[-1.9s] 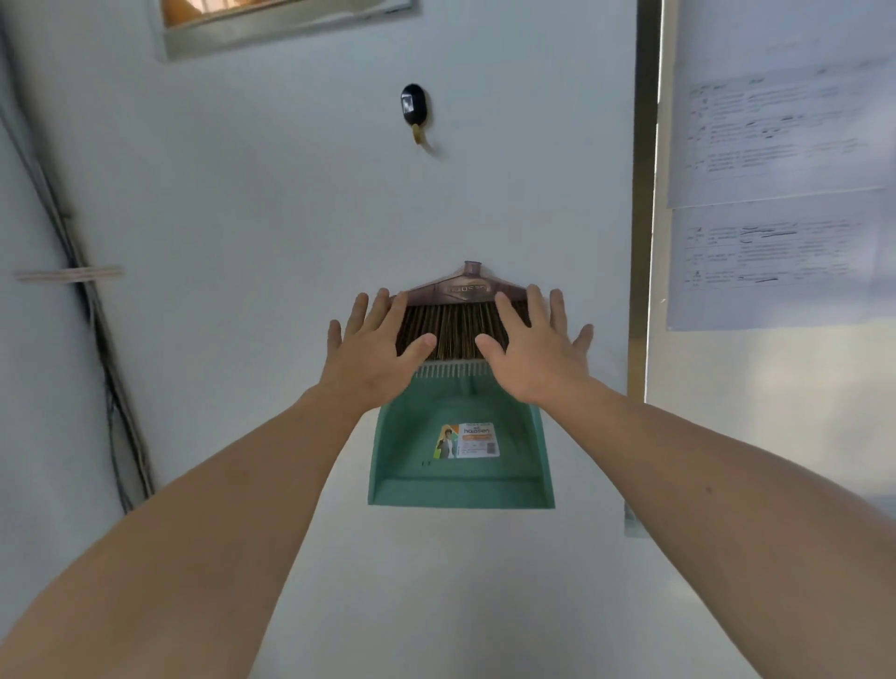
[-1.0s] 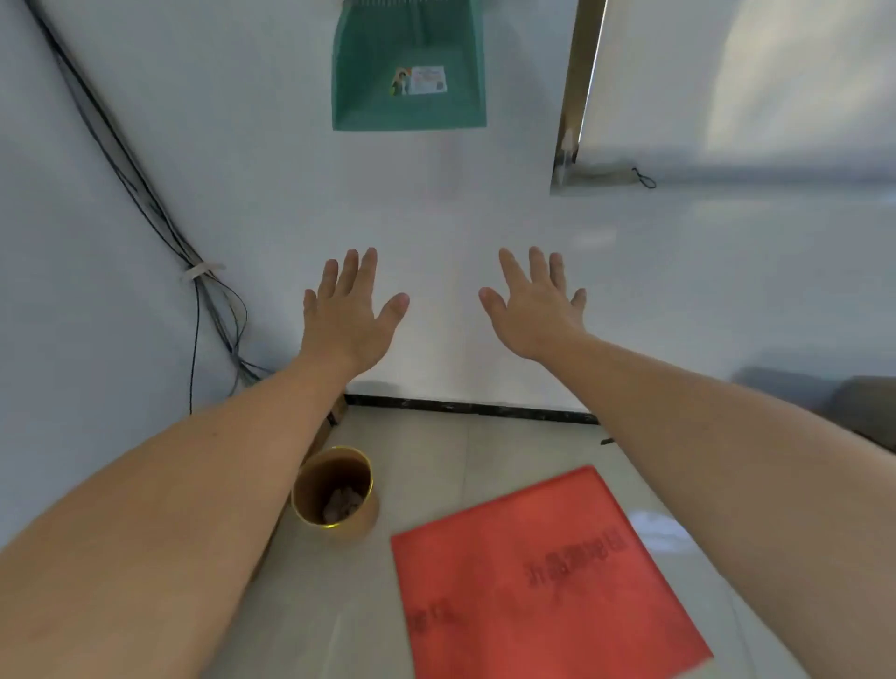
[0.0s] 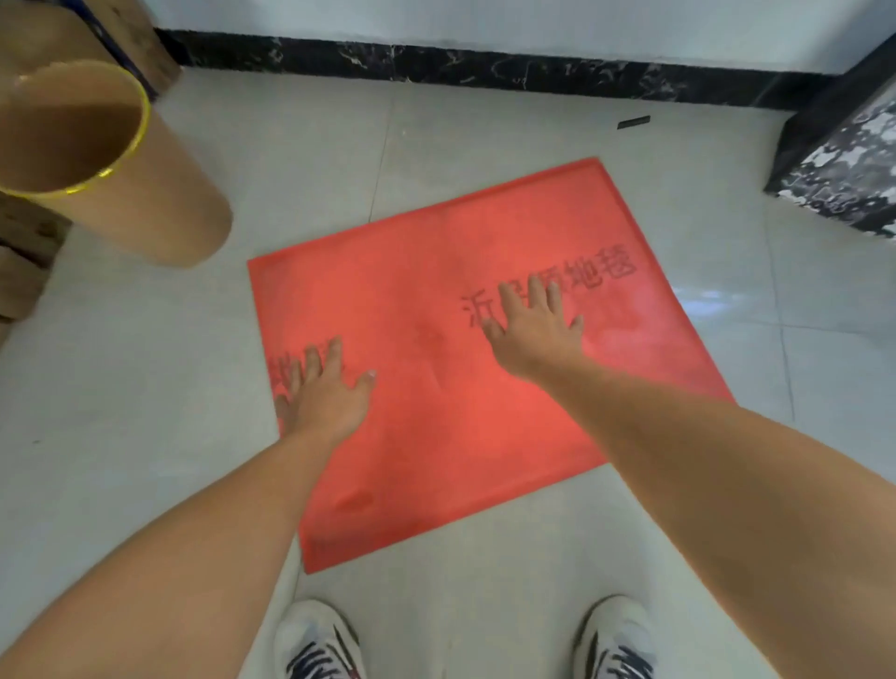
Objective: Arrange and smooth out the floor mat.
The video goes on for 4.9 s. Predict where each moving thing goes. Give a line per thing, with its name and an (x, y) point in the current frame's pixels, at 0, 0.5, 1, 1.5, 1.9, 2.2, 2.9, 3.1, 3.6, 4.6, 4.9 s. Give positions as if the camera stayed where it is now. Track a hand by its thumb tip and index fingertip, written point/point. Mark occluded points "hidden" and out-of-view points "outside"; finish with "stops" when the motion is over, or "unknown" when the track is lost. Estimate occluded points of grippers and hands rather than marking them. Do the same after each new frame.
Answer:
red floor mat: (472, 333) (472, 333) (467, 335) (506, 379) (538, 434) (545, 454) (543, 455) (542, 459) (543, 459) (537, 445) (538, 443)
left hand: (371, 369)/(333, 334) (388, 408)/(362, 384) (407, 410)/(378, 377) (424, 440)/(404, 398) (443, 484)/(428, 435) (443, 509)/(432, 455) (426, 484)/(410, 434) (424, 492)/(410, 442) (425, 490)/(410, 441) (417, 342)/(400, 303) (425, 350)/(407, 287)
right hand: (487, 318)/(505, 282) (479, 369)/(490, 341) (490, 378)/(502, 346) (510, 433)/(533, 399) (532, 486)/(561, 458) (532, 476)/(558, 442) (497, 464)/(523, 423) (498, 474)/(522, 430) (499, 471)/(521, 429) (436, 348)/(451, 315) (430, 323)/(435, 292)

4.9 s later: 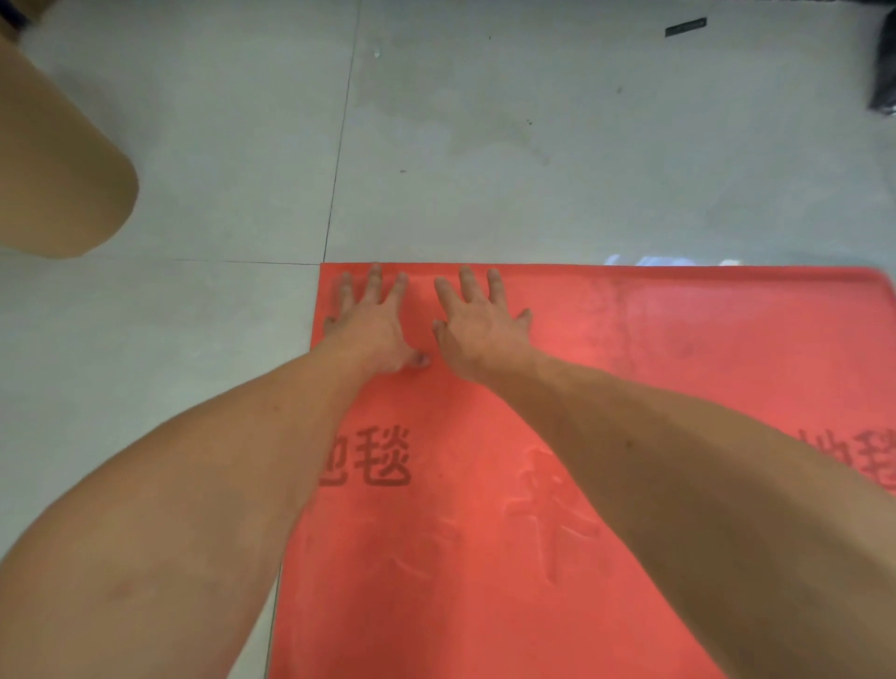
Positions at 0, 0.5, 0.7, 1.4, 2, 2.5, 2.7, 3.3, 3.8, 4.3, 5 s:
left hand: (432, 358)/(398, 268) (427, 363)/(391, 265) (427, 363)/(391, 265) (427, 363)/(391, 265) (582, 359)/(564, 265) (606, 359)/(587, 268) (606, 360)/(586, 269) (600, 361)/(582, 270) (611, 370)/(607, 288) (480, 418)/(464, 347) (438, 422)/(431, 350)
right hand: (436, 318)/(440, 272) (425, 312)/(431, 268) (451, 307)/(460, 264) (579, 301)/(587, 262) (626, 299)/(631, 264) (713, 296)/(714, 263) (739, 294)/(742, 263) (839, 294)/(867, 275) (627, 365)/(636, 318) (525, 394)/(531, 349) (540, 393)/(541, 353)

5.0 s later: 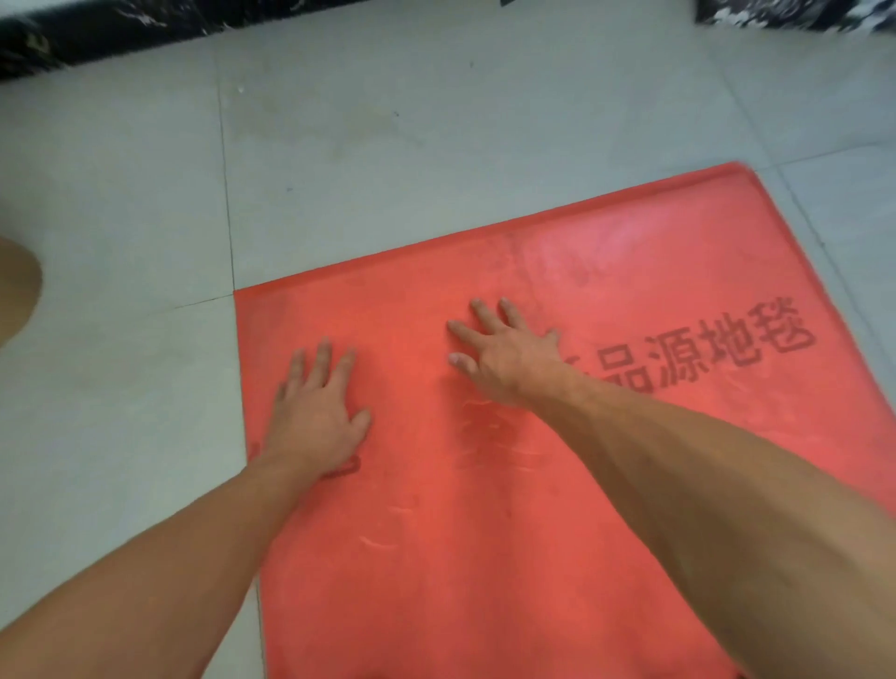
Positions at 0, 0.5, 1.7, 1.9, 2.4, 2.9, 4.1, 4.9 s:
left hand: (370, 404)/(347, 341) (451, 403)/(420, 335) (495, 428)/(467, 347) (519, 473)/(498, 383) (491, 496)/(465, 400) (490, 502)/(463, 407) (380, 534)/(303, 455) (367, 552)/(291, 496)
right hand: (452, 351)/(450, 316) (558, 316)/(550, 281) (588, 373)/(597, 318) (543, 429)/(551, 369) (501, 455)/(504, 392) (503, 471)/(498, 397) (424, 499)/(405, 426) (414, 500)/(399, 425)

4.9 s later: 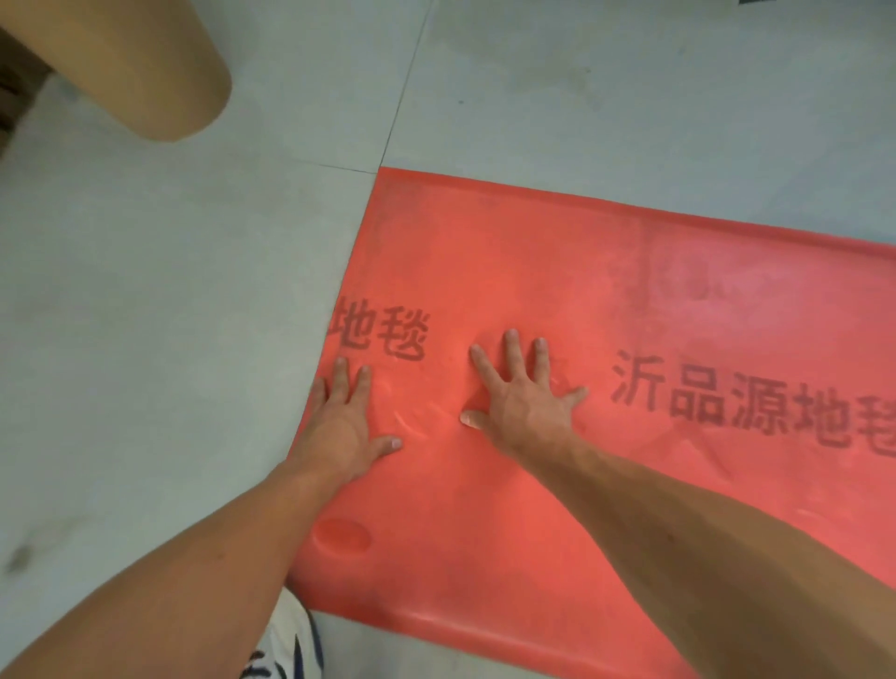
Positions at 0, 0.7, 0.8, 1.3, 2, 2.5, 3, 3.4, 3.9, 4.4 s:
red floor mat: (615, 410) (616, 409) (617, 408) (618, 408) (615, 407) (621, 411) (631, 416) (627, 411) (632, 415) (645, 424)
left hand: (402, 435)/(360, 359) (424, 454)/(401, 358) (424, 457)/(401, 360) (493, 475)/(501, 366) (493, 475)/(489, 362) (499, 470)/(489, 362) (676, 568)/(714, 458) (669, 561)/(705, 455) stops
right hand: (461, 412)/(475, 344) (469, 412)/(481, 344) (472, 412)/(483, 344) (492, 430)/(502, 358) (676, 489)/(709, 411) (784, 525)/(866, 480) (796, 488)/(868, 434) (828, 429)/outside (850, 484)/outside (854, 597)/outside

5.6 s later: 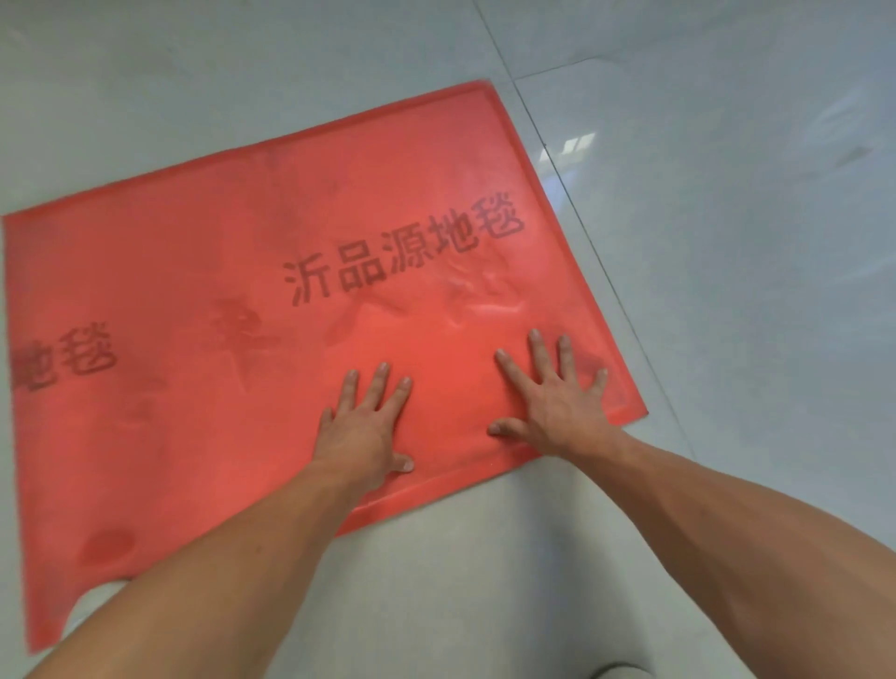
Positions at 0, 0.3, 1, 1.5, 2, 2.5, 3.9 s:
red floor mat: (301, 312) (299, 313) (289, 315) (283, 317) (275, 323) stops
left hand: (410, 464)/(406, 372) (410, 464)/(404, 371) (360, 488)/(342, 421) (278, 534)/(259, 456) (252, 541)/(241, 462) (188, 569)/(170, 488) (87, 471)/(42, 462)
right hand: (487, 424)/(500, 346) (522, 417)/(532, 342) (410, 452)/(397, 378) (408, 454)/(400, 378) (343, 458)/(338, 382) (271, 502)/(251, 431) (270, 503)/(249, 431)

